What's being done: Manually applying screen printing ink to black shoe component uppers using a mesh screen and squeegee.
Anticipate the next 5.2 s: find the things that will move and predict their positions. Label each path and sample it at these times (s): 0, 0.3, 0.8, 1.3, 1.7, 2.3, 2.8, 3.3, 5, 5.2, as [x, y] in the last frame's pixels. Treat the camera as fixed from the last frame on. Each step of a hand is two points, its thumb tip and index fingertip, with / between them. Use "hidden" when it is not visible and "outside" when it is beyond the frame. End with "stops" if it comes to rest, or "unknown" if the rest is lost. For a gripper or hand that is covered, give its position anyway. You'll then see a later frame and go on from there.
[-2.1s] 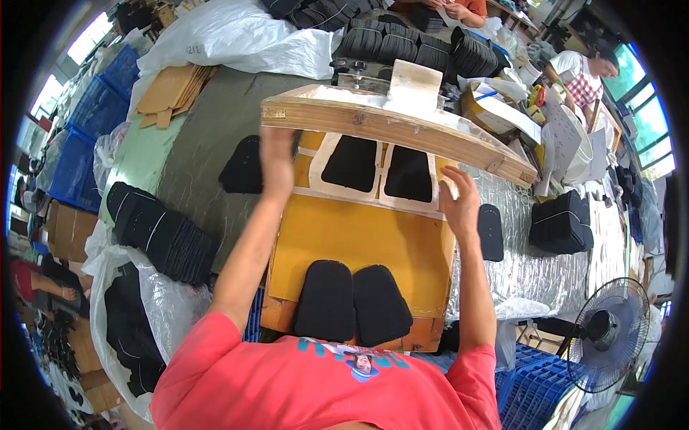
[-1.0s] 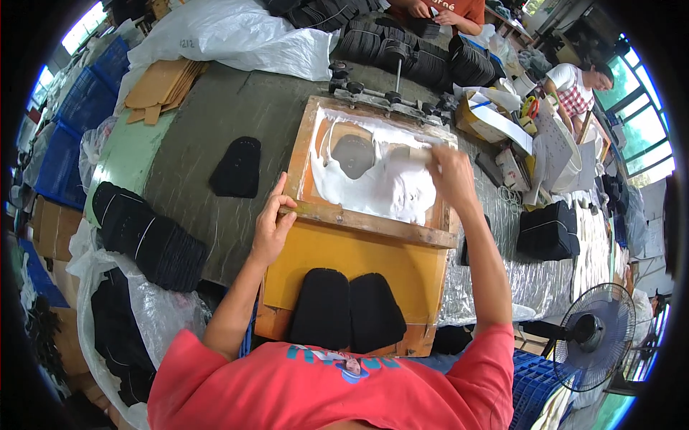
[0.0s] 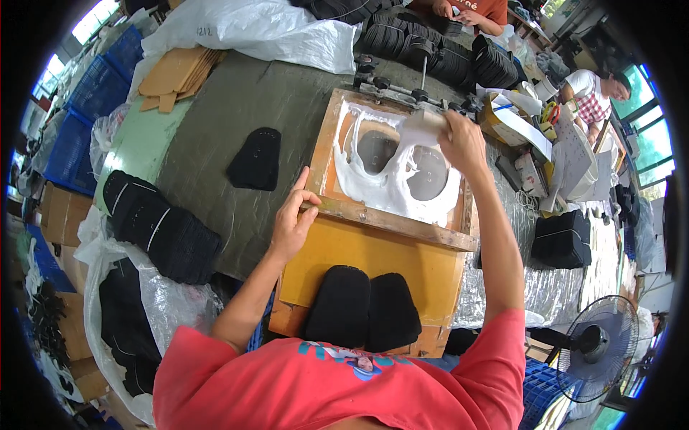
wooden screen printing frame: [395, 168] [406, 157] [426, 135] stops
wooden squeegee: [426, 127] [437, 96] stops
black fabric shoe piece: [366, 169] [366, 169] [366, 169] [369, 170] [300, 158] [259, 158] [251, 165] [252, 168] [263, 171] [263, 171]
black fabric shoe piece: hidden hidden [423, 186] [501, 220] [494, 241] [495, 235] [500, 244] stops
black fabric shoe piece: [338, 305] [338, 305] [338, 305] [338, 305] [338, 305] [338, 305] [338, 305] [338, 305] [357, 229] [363, 168]
black fabric shoe piece: [393, 312] [393, 312] [393, 312] [393, 312] [393, 312] [393, 312] [389, 309] [393, 311] [421, 182] [413, 181]
left hand: [312, 209]/[314, 203] [296, 179]/[304, 161] [313, 140]/[317, 127] [345, 159]/[349, 146] [273, 154]/[275, 135] [245, 149]/[252, 138] [286, 143]/[276, 124] [285, 147]/[285, 132] [353, 215]/[363, 190] [358, 146]/[363, 130]
right hand: [445, 129]/[444, 124] [484, 101]/[478, 84] [437, 181]/[441, 174] [509, 213]/[517, 202] [505, 236]/[511, 227] [487, 249]/[515, 227] [403, 302]/[400, 270] [407, 303]/[404, 273] [407, 188]/[431, 159] [409, 175]/[423, 155]

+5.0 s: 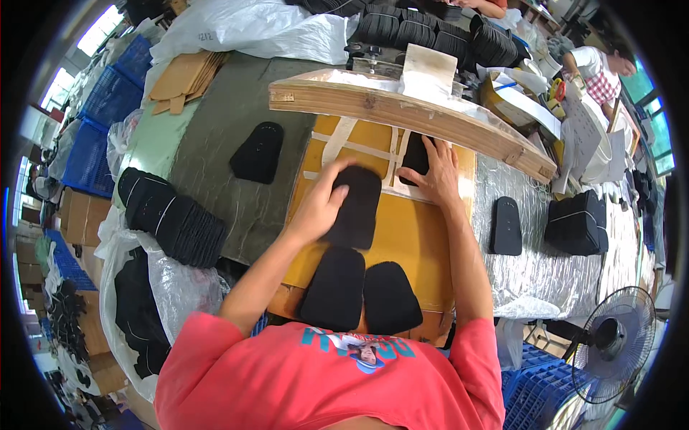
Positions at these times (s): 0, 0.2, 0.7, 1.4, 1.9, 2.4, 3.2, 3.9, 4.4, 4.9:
wooden screen printing frame: [411, 111] [411, 111] [411, 111] [373, 113] [379, 142] [379, 139] [386, 144] [406, 101] [411, 108] [411, 108]
wooden squeegee: [428, 73] [428, 73] [428, 73] [428, 73] [415, 99] [364, 96] [428, 146] [438, 76] stops
black fabric shoe piece: [351, 207] [360, 150] [366, 149] [355, 151] [355, 151] [355, 151] [355, 151] [355, 151] [354, 150] [287, 141]
black fabric shoe piece: [416, 159] [407, 159] [412, 156] [418, 165] [418, 165] [418, 165] [418, 165] [418, 165] [432, 163] [501, 218]
left hand: [345, 194]/[353, 168] [353, 128]/[356, 112] [376, 145]/[374, 118] [255, 118]/[286, 94] [316, 192]/[312, 188] [315, 190]/[314, 187] [312, 192]/[311, 184] [265, 116]/[269, 80] [340, 138]/[342, 124] [266, 134]/[266, 122]
right hand: [403, 167]/[427, 137] [405, 153]/[418, 133] [410, 154]/[423, 134] [467, 154]/[479, 135] [430, 102]/[431, 85] [382, 99]/[381, 90] [450, 154]/[447, 140] [454, 191]/[444, 177] [453, 158]/[456, 148] [500, 215]/[521, 206]

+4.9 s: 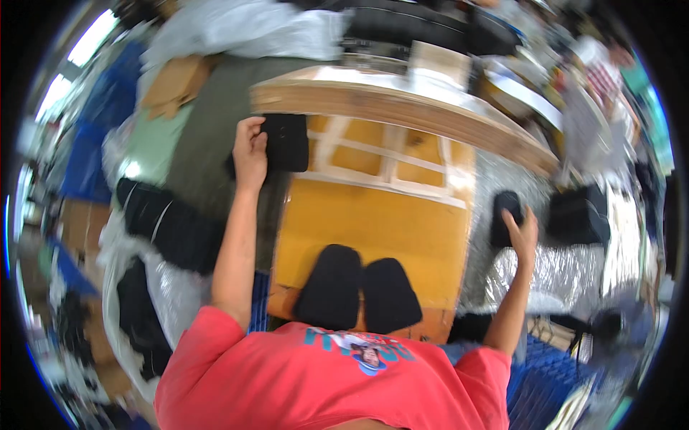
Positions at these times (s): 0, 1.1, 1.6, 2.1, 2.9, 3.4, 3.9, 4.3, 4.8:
black fabric shoe piece: [283, 142] [247, 156] stops
black fabric shoe piece: [390, 296] [386, 295] [426, 175] [466, 239] [423, 159] [417, 160] stops
black fabric shoe piece: hidden hidden hidden [419, 220] [397, 234] [358, 150] [369, 152] stops
black fabric shoe piece: hidden hidden [359, 248] [365, 296] [359, 288] stops
left hand: [262, 135]/[262, 122] [272, 142]/[262, 114] [327, 261]/[337, 232] [355, 262]/[378, 259] [400, 212]/[417, 199] [348, 113]/[349, 106] [379, 151]/[377, 120] [381, 153]/[383, 120] [367, 142]/[370, 119]
right hand: [505, 213]/[526, 204] [403, 281]/[403, 273] [442, 152]/[438, 144] [462, 209]/[454, 204] [432, 132]/[440, 119] [411, 152]/[429, 130] [403, 153]/[415, 130] [406, 150]/[423, 125] [419, 156]/[430, 136]

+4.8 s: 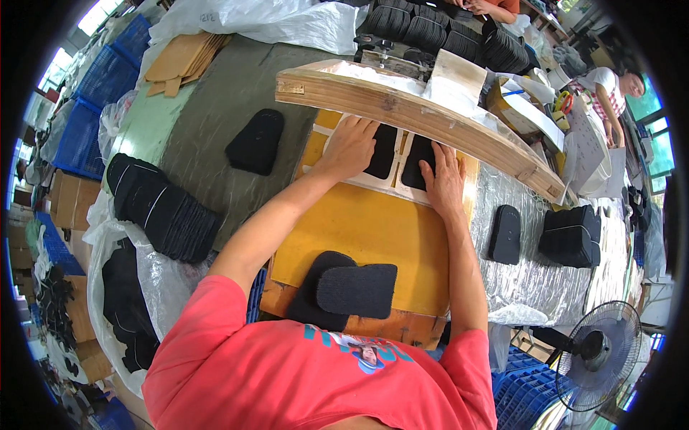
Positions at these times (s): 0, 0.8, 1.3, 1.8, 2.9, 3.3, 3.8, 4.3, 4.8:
wooden screen printing frame: [426, 113] [400, 150] [382, 145] [377, 144] [421, 111] stops
wooden squeegee: [456, 82] [456, 82] [407, 166] [374, 163] [434, 72] stops
black fabric shoe piece: [419, 163] hidden hidden hidden [417, 166] [426, 161] [499, 229] [507, 226] [505, 235]
black fabric shoe piece: [378, 150] hidden hidden hidden [366, 149] [367, 144] [331, 134] [241, 142] [263, 141]
left hand: [374, 144]/[379, 121] [297, 179]/[308, 177] [303, 184]/[305, 182] [302, 186]/[303, 184] [348, 137]/[353, 127] [345, 132]/[348, 121] [305, 120]/[308, 106] [220, 145]/[224, 136] [243, 130]/[251, 123]
right hand: [423, 163]/[436, 144] [494, 127]/[503, 111] [429, 170]/[428, 166] [405, 158]/[396, 152] [429, 163]/[436, 150] [446, 160]/[449, 151] [514, 231]/[521, 215] [495, 243]/[523, 224] [385, 295]/[384, 249]

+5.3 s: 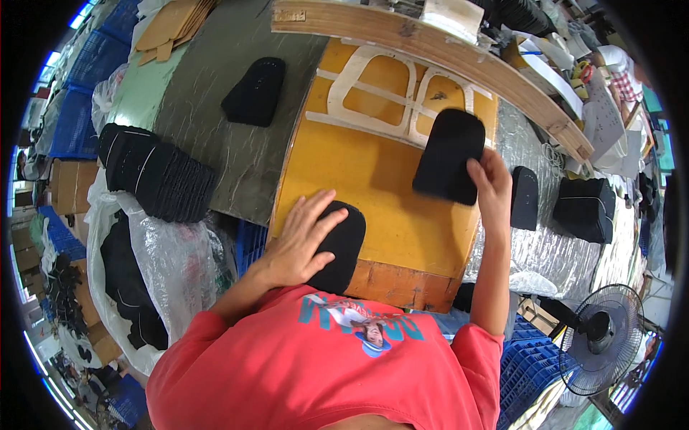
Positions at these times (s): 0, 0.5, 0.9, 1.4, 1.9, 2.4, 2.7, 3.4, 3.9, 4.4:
wooden screen printing frame: [436, 45] [436, 45] [436, 45] [436, 45] [436, 45] [436, 45] [436, 45] [436, 45] [436, 45] [460, 55]
black fabric shoe piece: [450, 157] [412, 164] [436, 165] [438, 118] [434, 112] [434, 114] [434, 112] [434, 113] [437, 115] [442, 115]
black fabric shoe piece: hidden hidden [397, 160] [353, 151] [379, 103] [398, 100] [402, 102] [394, 100] [389, 95] [385, 92]
left hand: [329, 253]/[340, 213] [384, 168]/[391, 127] [378, 151]/[392, 145] [340, 144]/[346, 128] [365, 95]/[378, 82] [396, 97]/[393, 65] [411, 103]/[417, 73] [404, 102]/[408, 75] [403, 119]/[404, 81] [258, 24]/outside
right hand: [469, 161]/[469, 153] [430, 169]/[437, 138] [452, 149]/[458, 144] [448, 104]/[459, 91] [416, 119]/[447, 88] [413, 123]/[446, 87] [416, 120]/[446, 86] [433, 111]/[448, 89] [432, 121]/[451, 96] [455, 117]/[460, 104]

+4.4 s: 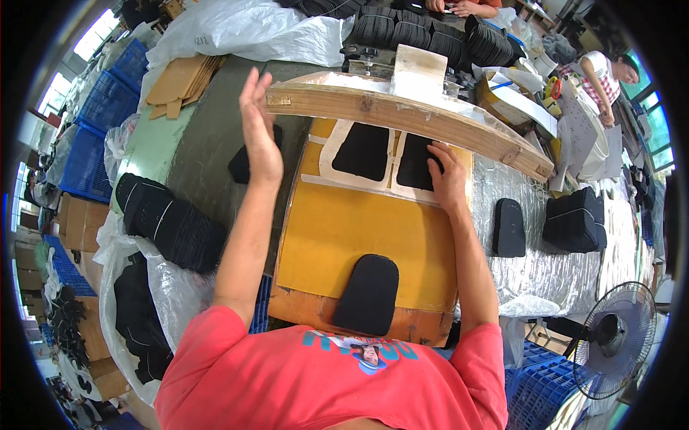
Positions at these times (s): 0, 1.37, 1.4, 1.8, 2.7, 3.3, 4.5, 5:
wooden screen printing frame: [409, 112] [367, 150] [368, 147] [366, 145] [392, 96] [405, 113] stops
wooden squeegee: [418, 74] [406, 165] [404, 163] [358, 134] [410, 72] stops
black fabric shoe piece: [417, 162] hidden hidden hidden [415, 163] [482, 195] [495, 222] [494, 236]
black fabric shoe piece: [362, 150] [362, 150] [362, 150] [362, 150] [362, 150] [360, 156] [253, 157] [248, 168]
left hand: [247, 103]/[260, 76] [306, 197]/[304, 192] [305, 196]/[304, 191] [308, 194]/[306, 190] [260, 100]/[276, 80] [337, 146]/[338, 128] [242, 151]/[247, 141] [287, 143]/[275, 118]
right hand: [428, 162]/[431, 149] [423, 159]/[425, 150] [414, 170]/[418, 159] [381, 134]/[377, 128] [441, 185]/[432, 181] [492, 182]/[498, 168] [490, 230]/[516, 199] [383, 292]/[380, 256]

